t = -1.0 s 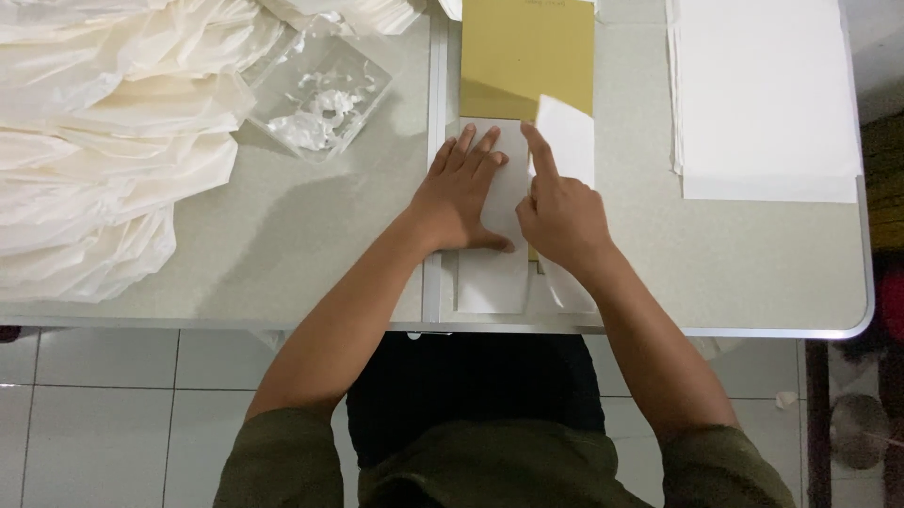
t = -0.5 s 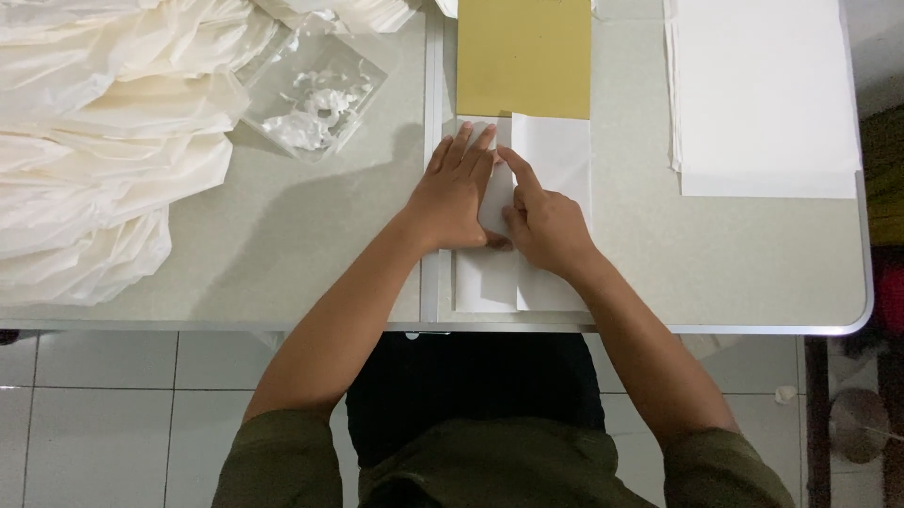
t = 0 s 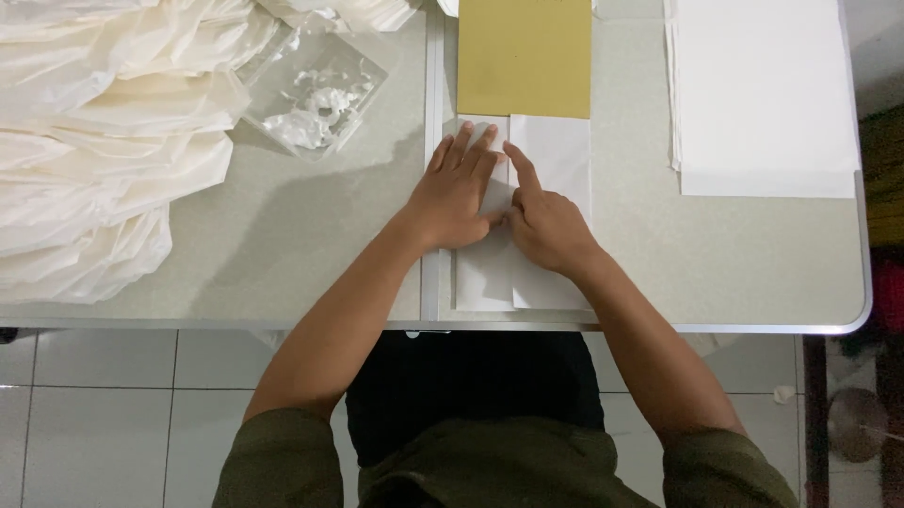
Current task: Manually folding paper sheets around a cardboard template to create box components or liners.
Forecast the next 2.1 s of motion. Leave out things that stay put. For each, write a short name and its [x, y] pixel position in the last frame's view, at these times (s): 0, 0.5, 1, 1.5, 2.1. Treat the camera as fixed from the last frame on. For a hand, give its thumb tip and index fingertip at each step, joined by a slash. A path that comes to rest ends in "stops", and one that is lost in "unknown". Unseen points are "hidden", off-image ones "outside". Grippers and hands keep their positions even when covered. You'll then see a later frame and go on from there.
right hand: [518, 212]/[510, 151] [525, 192]/[572, 106] [501, 146]/[570, 58] [505, 117]/[580, 29] [511, 218]/[569, 143]

